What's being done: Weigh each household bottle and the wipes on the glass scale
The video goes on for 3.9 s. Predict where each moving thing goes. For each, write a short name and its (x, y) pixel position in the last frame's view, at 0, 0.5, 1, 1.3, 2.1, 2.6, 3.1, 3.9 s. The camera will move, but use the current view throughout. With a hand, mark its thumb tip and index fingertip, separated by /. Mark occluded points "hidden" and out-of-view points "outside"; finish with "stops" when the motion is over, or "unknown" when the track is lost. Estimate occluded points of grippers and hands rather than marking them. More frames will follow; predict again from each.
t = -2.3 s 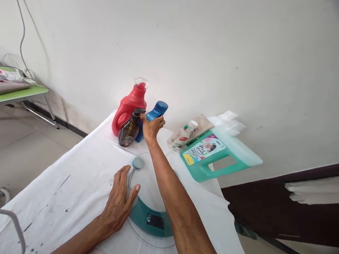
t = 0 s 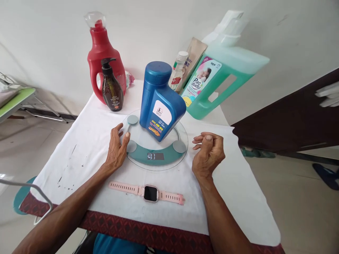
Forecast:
blue plastic bottle: (160, 104) (160, 104) (178, 85) (190, 73) (176, 77) (173, 83) stops
dark pump bottle: (112, 89) (112, 89) (112, 89) (112, 89) (112, 89) (110, 92) (148, 98) (157, 119)
right hand: (210, 135)/(201, 135) (193, 133)/(195, 129) unknown

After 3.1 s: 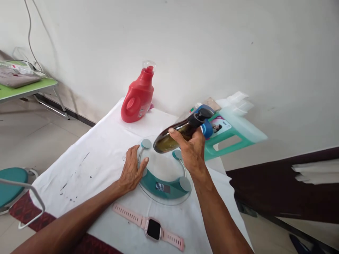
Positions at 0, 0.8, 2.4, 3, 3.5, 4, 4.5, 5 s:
dark pump bottle: (179, 134) (180, 154) (230, 154) (223, 146) stops
red detergent bottle: (138, 97) (138, 97) (138, 97) (138, 97) (138, 96) (150, 100) (192, 126) (195, 150)
right hand: (170, 128)/(179, 124) (210, 172)/(209, 165) (215, 150)/(234, 155) unknown

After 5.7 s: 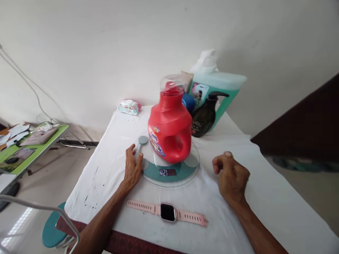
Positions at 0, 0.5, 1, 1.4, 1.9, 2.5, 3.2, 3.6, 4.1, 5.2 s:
red detergent bottle: (170, 127) (170, 127) (168, 125) (168, 125) (155, 99) (158, 96) stops
pack of wet wipes: (130, 107) (130, 107) (130, 107) (130, 107) (130, 107) (130, 107) (131, 111) (152, 128) (163, 143) (163, 142)
right hand: (226, 151)/(213, 168) (217, 152)/(212, 170) (171, 147)/(182, 139) (166, 125)/(177, 134) (149, 95)/(156, 99) (134, 104)/(150, 89) (131, 115)/(135, 108) (152, 135)/(165, 126) (171, 154)/(182, 134) (163, 154)/(176, 129)

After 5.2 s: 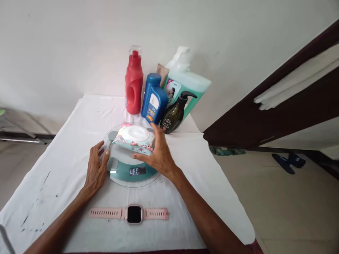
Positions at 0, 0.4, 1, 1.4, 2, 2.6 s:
dark pump bottle: (174, 115) (174, 115) (174, 115) (172, 117) (172, 112) (136, 130)
pack of wet wipes: (135, 139) (141, 141) (185, 148) (187, 151) stops
right hand: (134, 152)/(149, 125) (140, 149)/(152, 135) (181, 152)/(196, 143) (170, 110)/(182, 105) (156, 99)/(165, 99) (117, 119)/(128, 114)

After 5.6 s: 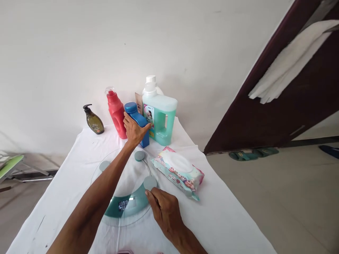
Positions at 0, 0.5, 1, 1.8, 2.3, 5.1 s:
blue plastic bottle: (138, 124) (133, 123) (116, 123) (83, 123) stops
red detergent bottle: (117, 114) (117, 114) (117, 114) (117, 114) (117, 114) (109, 117)
left hand: (151, 123)/(129, 110) (137, 122)/(130, 120) unknown
right hand: (149, 191)/(153, 207) (147, 191)/(153, 208) (146, 193)/(154, 208) (149, 186)/(155, 201) (149, 186)/(155, 201) (154, 187)/(159, 201)

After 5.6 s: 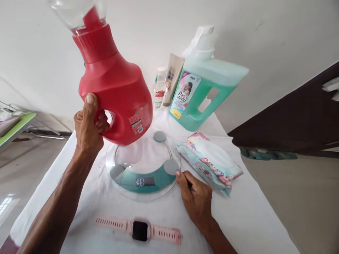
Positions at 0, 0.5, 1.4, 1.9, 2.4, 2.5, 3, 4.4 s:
red detergent bottle: (115, 95) (132, 124) (143, 121) (143, 121) (143, 121) (143, 121) (143, 129) (97, 97)
left hand: (92, 90)/(94, 121) (106, 140)/(103, 157) (82, 146)/(95, 157) (85, 145)/(96, 157) (86, 144)/(97, 157) (87, 144)/(97, 157) (116, 151)/(114, 139) (88, 91)/(89, 105)

